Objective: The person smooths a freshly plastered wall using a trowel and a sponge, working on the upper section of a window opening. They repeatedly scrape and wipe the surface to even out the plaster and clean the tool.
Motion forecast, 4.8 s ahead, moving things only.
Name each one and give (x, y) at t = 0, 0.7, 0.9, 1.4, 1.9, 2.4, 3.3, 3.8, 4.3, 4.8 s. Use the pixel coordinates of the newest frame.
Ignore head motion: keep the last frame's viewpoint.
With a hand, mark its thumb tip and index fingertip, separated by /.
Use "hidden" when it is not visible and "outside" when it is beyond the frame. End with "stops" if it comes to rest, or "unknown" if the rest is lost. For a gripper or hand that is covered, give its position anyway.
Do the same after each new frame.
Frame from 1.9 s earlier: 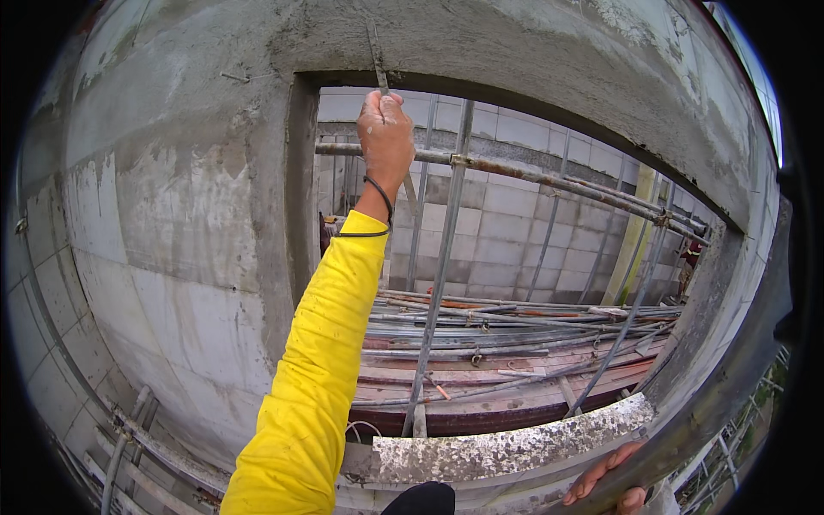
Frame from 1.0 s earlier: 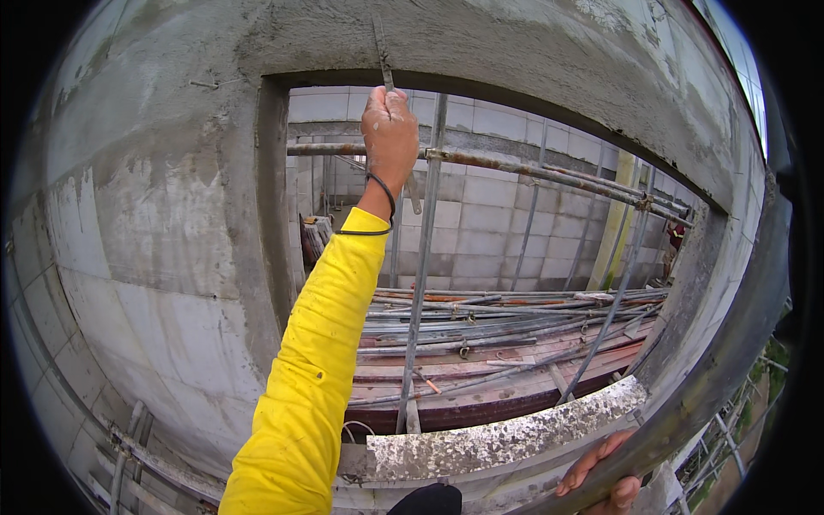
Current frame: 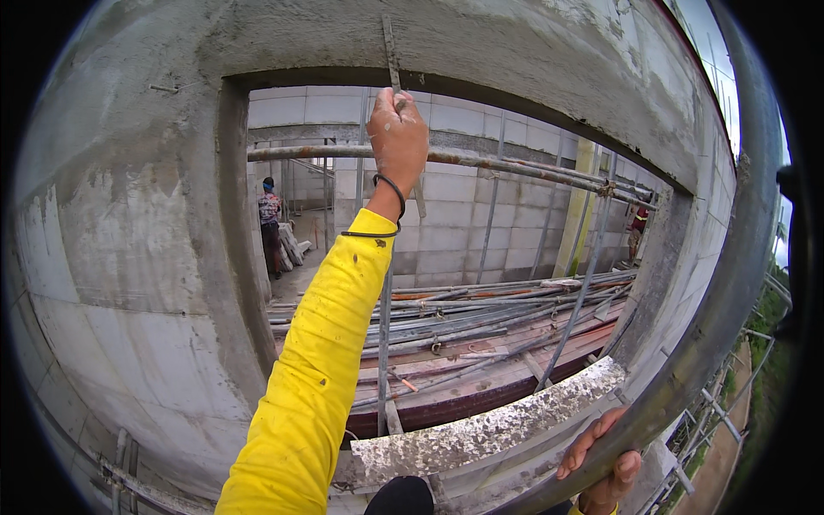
thin metal scraping blade: (394, 77) (416, 78) (415, 77) (422, 75) (439, 79) (473, 84) (516, 101) (517, 99) (538, 106) (556, 117)
left hand: (398, 95)/(402, 101) (412, 93)/(414, 100) (410, 96)/(415, 103) (431, 94)/(432, 103) (457, 95)/(457, 105) (483, 99)/(479, 106) (521, 113)/(517, 121) (528, 113)/(526, 123) (539, 118)/(536, 127) (557, 132)/(545, 135)
right hand: (625, 456)/(601, 421) (610, 462)/(589, 425) (598, 465)/(583, 423) (596, 459)/(579, 428) (599, 461)/(582, 429) (601, 464)/(583, 431) (603, 475)/(582, 437) (605, 479)/(582, 440) (602, 483)/(580, 439) (597, 478)/(578, 437)

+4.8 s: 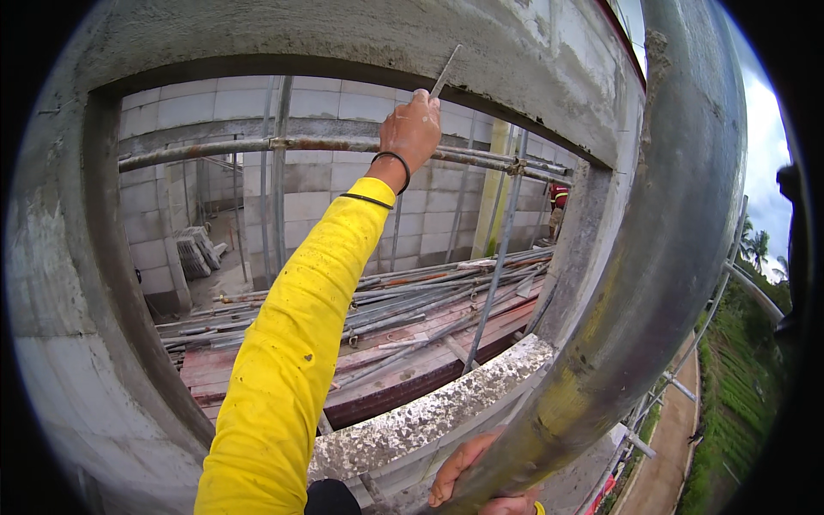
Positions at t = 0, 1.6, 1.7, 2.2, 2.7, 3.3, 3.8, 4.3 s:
thin metal scraping blade: (438, 86) (301, 66) (279, 61) (221, 66) (135, 90) (114, 84) (116, 80) (148, 67)
left hand: (437, 102)/(426, 107) (295, 81)/(288, 92) (276, 79)/(270, 91) (222, 84)/(221, 96) (136, 109)/(151, 114) (124, 96)/(133, 103) (128, 93)/(134, 105) (151, 82)/(157, 96)
right hand: (484, 511)/(465, 453) (489, 500)/(467, 448) (516, 490)/(476, 445) (508, 490)/(476, 438) (515, 477)/(481, 428) (523, 468)/(493, 421) stops

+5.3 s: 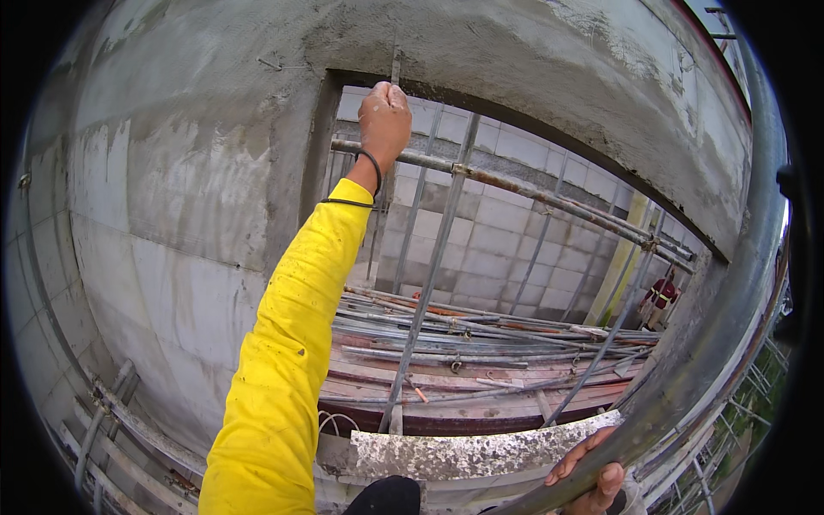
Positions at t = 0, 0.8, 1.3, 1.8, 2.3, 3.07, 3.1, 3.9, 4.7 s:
thin metal scraping blade: (395, 75) (406, 75) (383, 74) (338, 72) (348, 66) (323, 80) (321, 79) (336, 73) (422, 85)
left hand: (393, 87)/(395, 101) (403, 85)/(405, 100) (368, 87)/(372, 99) (345, 87)/(352, 95) (357, 81)/(366, 85) (342, 90)/(353, 96) (341, 91)/(353, 96) (344, 85)/(353, 95) (408, 93)/(413, 106)

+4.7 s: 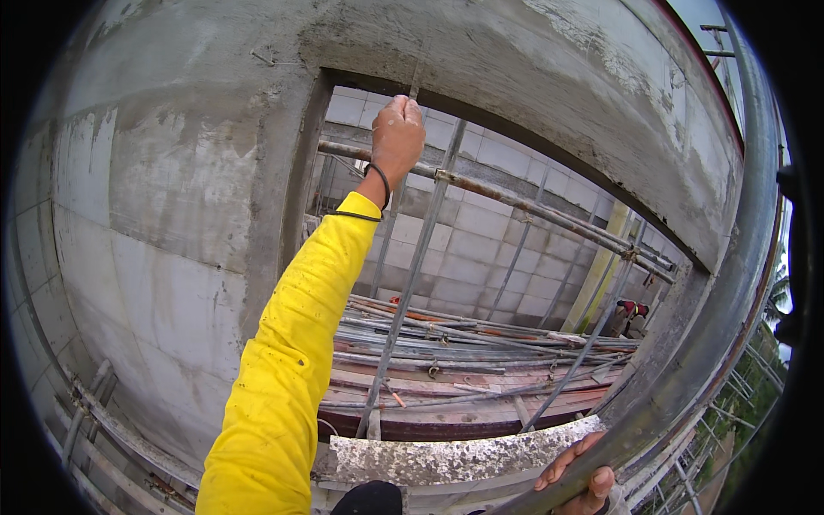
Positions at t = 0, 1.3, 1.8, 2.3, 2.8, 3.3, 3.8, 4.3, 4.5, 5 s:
thin metal scraping blade: (415, 89) (534, 136) (527, 130) (510, 134) (377, 78) (421, 87) (385, 87) (433, 125) (433, 134) (470, 137)
left hand: (401, 96)/(405, 110) (530, 146)/(528, 155) (532, 144)/(530, 155) (505, 149)/(504, 157) (397, 97)/(404, 108) (422, 103)/(425, 118) (390, 103)/(398, 116) (431, 137)/(434, 155) (444, 144)/(444, 158) (466, 148)/(465, 159)
right hand: (603, 474)/(584, 442) (589, 481)/(573, 450) (586, 480)/(571, 451) (587, 478)/(571, 450) (588, 479)/(571, 448) (595, 478)/(578, 444) (647, 444)/(619, 420) (751, 302)/(717, 314) (781, 223)/(744, 246) (773, 188)/(758, 210)

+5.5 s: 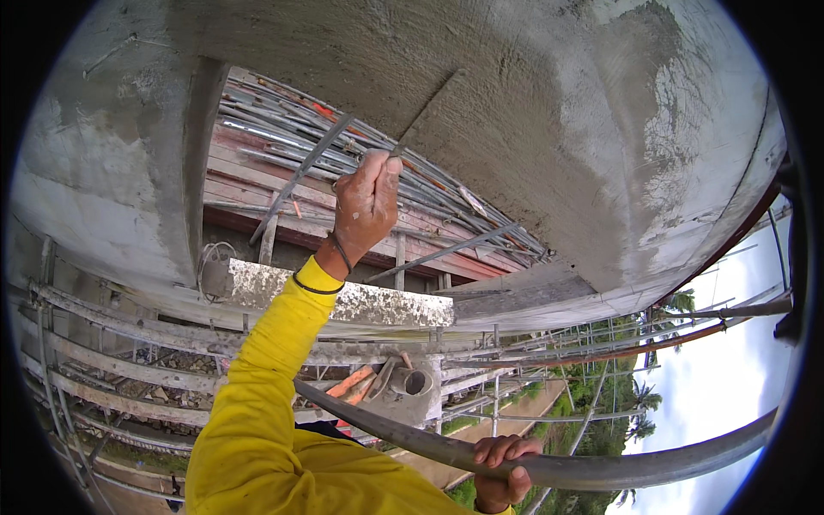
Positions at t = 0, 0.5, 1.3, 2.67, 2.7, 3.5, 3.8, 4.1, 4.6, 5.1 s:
thin metal scraping blade: (400, 144) (436, 164) (336, 121) (270, 84) (255, 76) (282, 69) (287, 79) (359, 116) (408, 303) (416, 332)
left hand: (393, 162)/(391, 161) (439, 193)/(438, 187) (358, 150)/(365, 158) (284, 114)/(287, 132) (282, 111)/(284, 129) (273, 93)/(275, 108) (300, 113)/(302, 127) (349, 143)/(344, 154) (390, 318)/(388, 309) (425, 383)/(420, 382)
right hand: (526, 469)/(520, 448) (519, 469)/(514, 450) (518, 470)/(515, 451) (525, 454)/(521, 439) (525, 454)/(521, 439) (520, 457)/(519, 443) (519, 459)/(521, 444) (520, 458)/(518, 443) (501, 464)/(502, 446) (461, 456)/(469, 443)

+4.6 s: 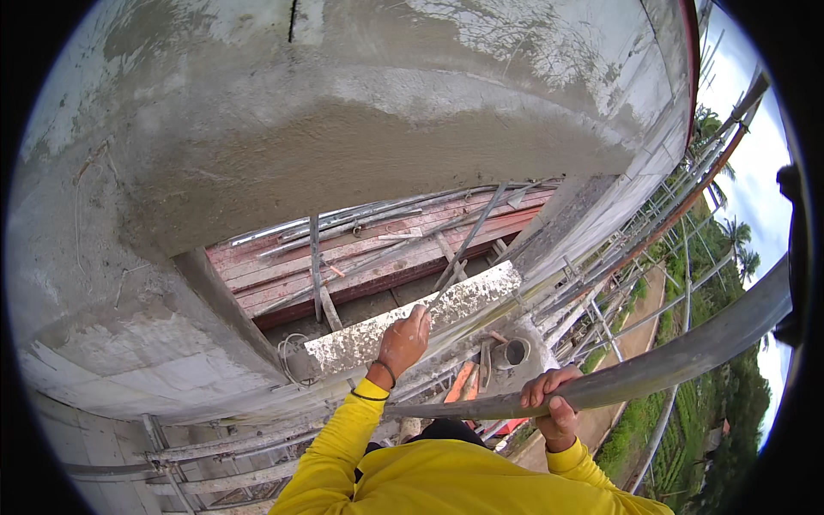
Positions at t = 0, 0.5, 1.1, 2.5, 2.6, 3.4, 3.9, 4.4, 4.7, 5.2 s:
thin metal scraping blade: (435, 300) (458, 319) (483, 338) (459, 178) (460, 173) (469, 162) (479, 161) stops
left hand: (427, 320)/(424, 314) (491, 355)/(488, 357) (476, 355)/(475, 357) (464, 194)/(459, 191) (465, 189)/(460, 187) (475, 174)/(470, 174) (479, 174)/(476, 172) stops
right hand: (554, 402)/(555, 383) (514, 409)/(518, 394) (508, 439)/(491, 410) (500, 419)/(507, 380) (500, 419)/(508, 380) (504, 418)/(517, 389) stops

